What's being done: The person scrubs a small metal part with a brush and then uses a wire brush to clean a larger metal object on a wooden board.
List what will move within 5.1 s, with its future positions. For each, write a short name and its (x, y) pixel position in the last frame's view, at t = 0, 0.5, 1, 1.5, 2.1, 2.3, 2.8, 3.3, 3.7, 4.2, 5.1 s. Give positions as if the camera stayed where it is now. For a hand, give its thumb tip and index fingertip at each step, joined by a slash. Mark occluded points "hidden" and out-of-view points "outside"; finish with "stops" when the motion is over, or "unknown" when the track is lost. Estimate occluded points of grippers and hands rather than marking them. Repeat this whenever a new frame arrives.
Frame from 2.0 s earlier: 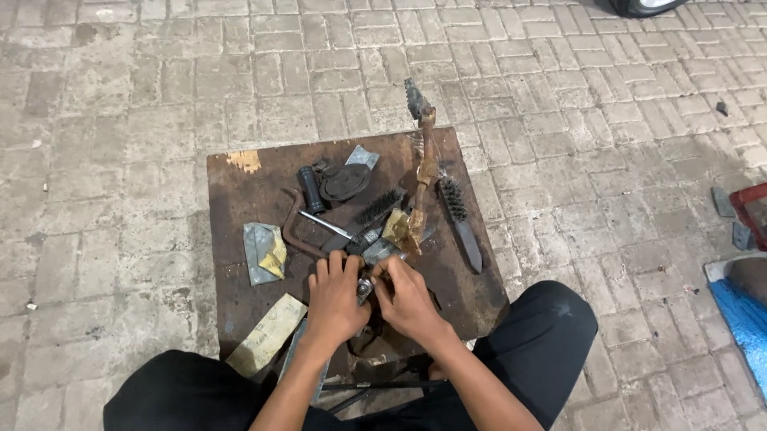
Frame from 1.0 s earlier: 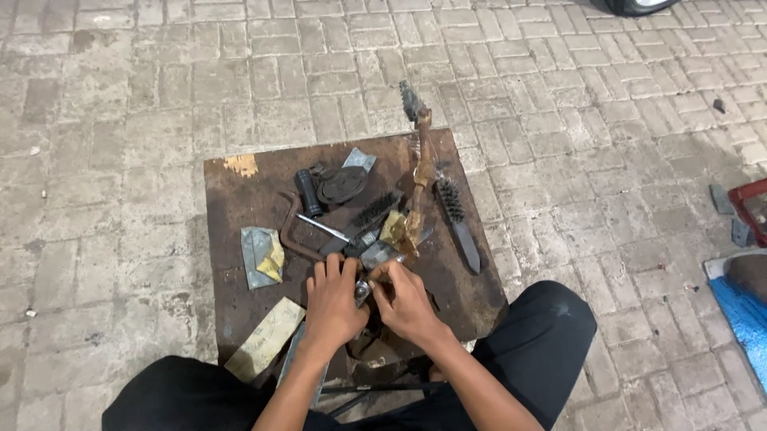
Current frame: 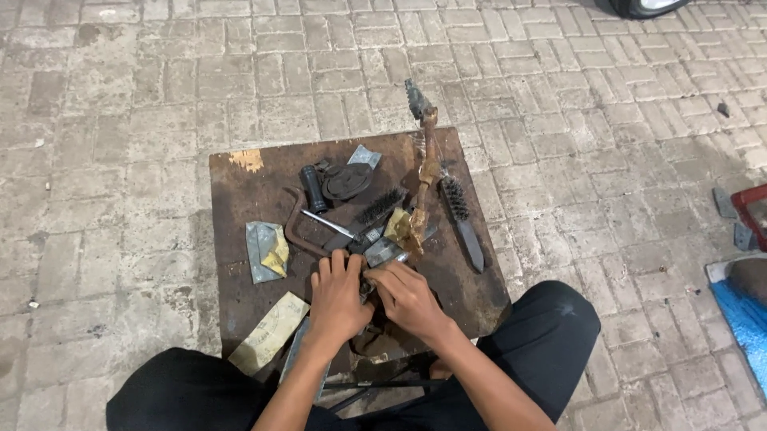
small folded piece of sandpaper: (367, 279) (367, 283) (376, 290) (379, 292) (391, 282) (396, 280) (392, 293) (409, 289) (413, 282) (397, 284) (393, 295)
left hand: (363, 302)/(360, 269) (361, 303)/(362, 268) (361, 304)/(361, 269) (367, 301)/(361, 267) (369, 300)/(363, 265) (369, 301)/(361, 264) (366, 299)/(355, 263) (368, 299)/(357, 262) (373, 297)/(360, 260) (386, 296)/(382, 296) (376, 296)/(374, 304)
right hand: (374, 272)/(365, 277) (371, 277)/(366, 287) (379, 284)/(372, 296) (385, 290)/(382, 298) (388, 281)/(392, 276) (391, 283)/(394, 275) (389, 303)/(389, 294) (403, 300)/(401, 294) (404, 284)/(405, 279) (392, 286)/(395, 277) (386, 290)/(385, 295)

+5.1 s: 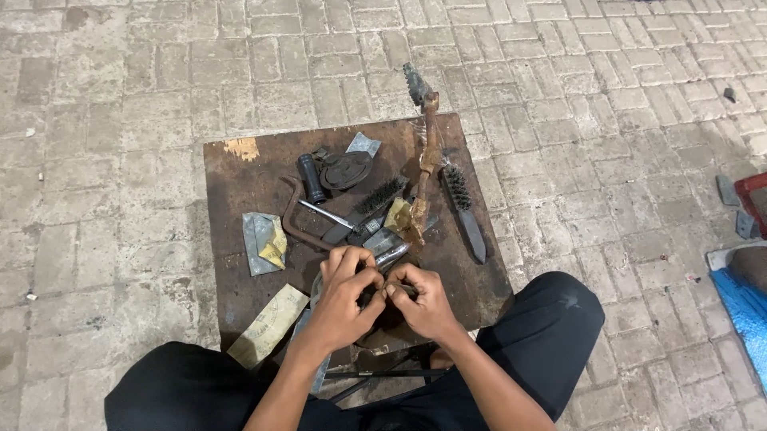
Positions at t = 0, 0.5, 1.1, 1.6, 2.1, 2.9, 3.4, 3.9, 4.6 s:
small folded piece of sandpaper: (395, 289) (375, 280) (377, 274) (376, 272) (374, 270) (380, 275) (380, 275) (390, 287) (397, 290)
left hand: (378, 290)/(376, 298) (371, 290)/(366, 295) (371, 293)/(355, 249) (374, 288)/(360, 258) stops
right hand: (388, 284)/(387, 289) (380, 284)/(372, 288) (383, 276)/(384, 282) (380, 276)/(385, 285) (382, 268)/(384, 278) (388, 278)/(385, 284) (387, 279)/(380, 280) (399, 286)/(395, 290) (394, 297)/(409, 304)

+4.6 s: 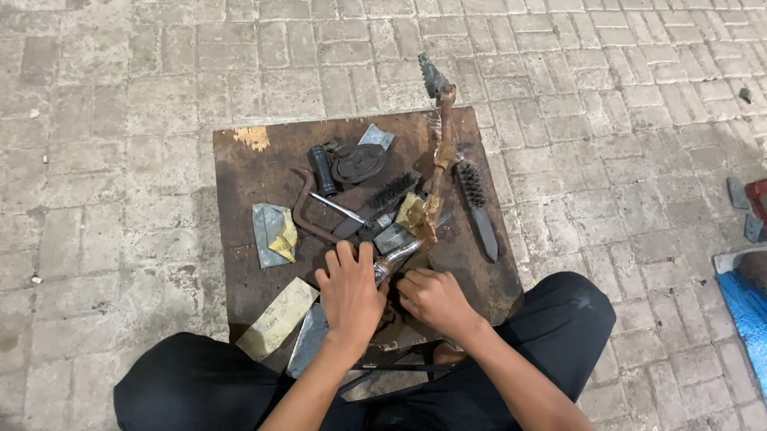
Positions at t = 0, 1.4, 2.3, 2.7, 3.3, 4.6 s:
left hand: (383, 280)/(364, 256) (399, 282)/(395, 266) (390, 281)/(392, 272) (395, 288)/(395, 283) (394, 284)/(395, 273) (388, 278)/(385, 273)
right hand: (396, 290)/(411, 298) (406, 275)/(405, 272) (405, 290)/(402, 280) (408, 294)/(404, 289) (400, 283)/(399, 281) (398, 283)/(399, 272)

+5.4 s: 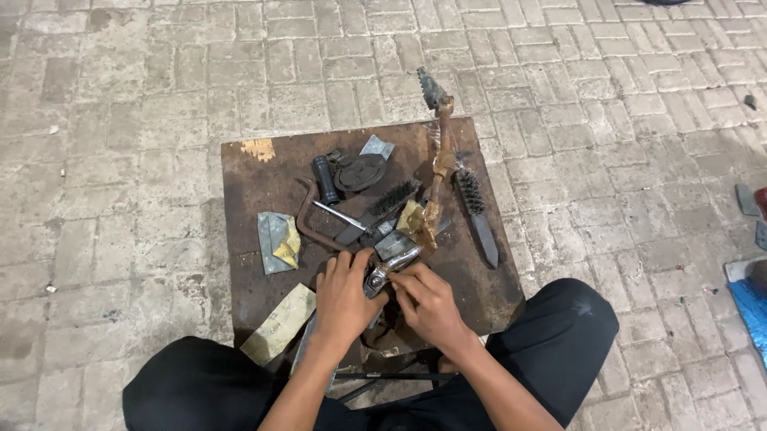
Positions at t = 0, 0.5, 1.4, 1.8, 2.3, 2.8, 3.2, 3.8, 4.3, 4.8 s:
left hand: (381, 295)/(369, 252) (380, 292)/(369, 253) (378, 293)/(367, 250) (377, 291)/(367, 250) (375, 294)/(365, 248) (377, 292)/(367, 248) (375, 294)/(367, 249) (370, 296)/(367, 251) stops
right hand: (397, 282)/(389, 278) (396, 274)/(386, 273) (390, 269)/(378, 266) (390, 273)/(379, 269) (386, 277)/(379, 264) (390, 285)/(385, 272) (388, 291)/(383, 271) stops

